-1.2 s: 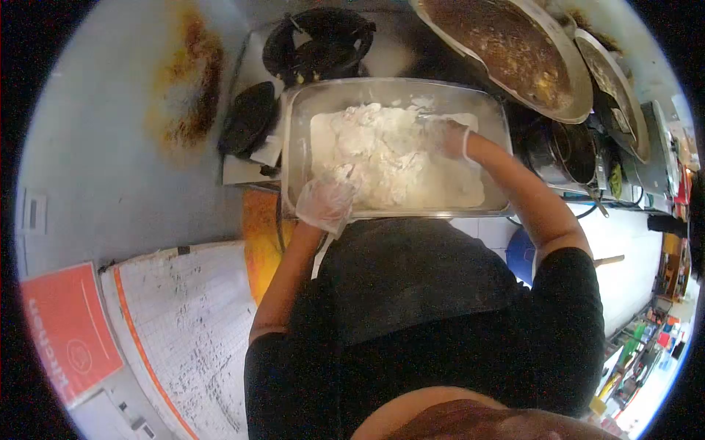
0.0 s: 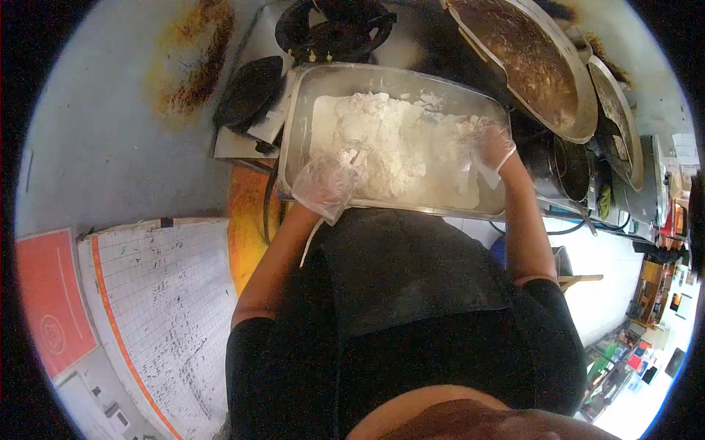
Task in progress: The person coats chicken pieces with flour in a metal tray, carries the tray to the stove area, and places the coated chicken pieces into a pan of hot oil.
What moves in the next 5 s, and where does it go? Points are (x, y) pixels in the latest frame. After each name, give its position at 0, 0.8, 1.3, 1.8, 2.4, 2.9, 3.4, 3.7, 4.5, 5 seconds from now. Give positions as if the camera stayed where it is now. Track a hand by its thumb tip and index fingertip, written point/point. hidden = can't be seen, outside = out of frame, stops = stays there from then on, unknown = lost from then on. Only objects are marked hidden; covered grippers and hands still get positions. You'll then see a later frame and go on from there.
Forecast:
flour-coated chicken piece: (463, 137) (524, 37) (525, 19) hidden hidden hidden hidden hidden hidden hidden
flour-coated chicken piece: hidden hidden hidden hidden (386, 111) (375, 107) (370, 89) (370, 90) (410, 108) (565, 65)
flour-coated chicken piece: hidden hidden hidden hidden (346, 107) (333, 105) (334, 88) (336, 92) (345, 101) (354, 130)
left hand: (342, 179)/(349, 164) (344, 176)/(351, 161) (346, 180)/(345, 175) (360, 124)/(355, 119) (356, 115)/(348, 114) (328, 109)/(326, 101) (352, 91)/(339, 81) (350, 92)/(340, 87) (355, 106)/(348, 97) (338, 128)/(340, 119)
right hand: (472, 142)/(465, 131) (531, 51)/(515, 34) (534, 31)/(528, 10) (415, 124)/(413, 112) (389, 120)/(391, 112) (390, 115)/(388, 101) (377, 100)/(384, 87) (374, 96)/(380, 88) (416, 117)/(424, 103) (586, 73)/(581, 62)

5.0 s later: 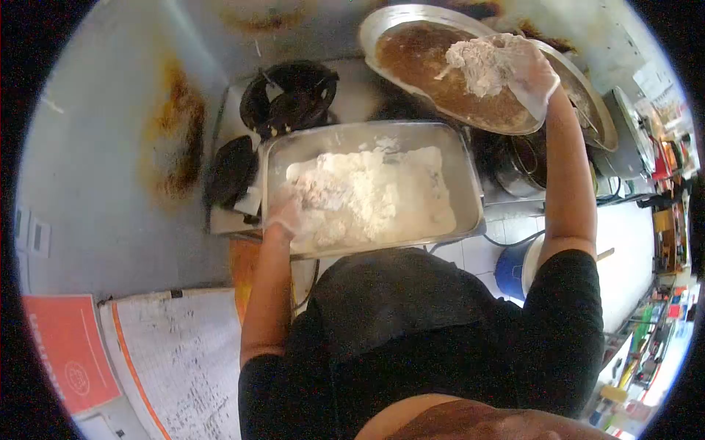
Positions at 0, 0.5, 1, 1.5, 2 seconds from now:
flour-coated chicken piece: (476, 66) (517, 90) hidden hidden hidden
flour-coated chicken piece: (319, 190) (312, 189) (414, 54) (407, 58) hidden
left hand: (305, 192)/(306, 183) (304, 187)/(310, 178) (395, 40)/(399, 31) (396, 43)/(393, 39) (393, 11)/(411, 3)
right hand: (497, 63)/(491, 55) (520, 86)/(522, 86) (535, 88)/(536, 81) (554, 199)/(553, 193) (518, 210)/(517, 202)

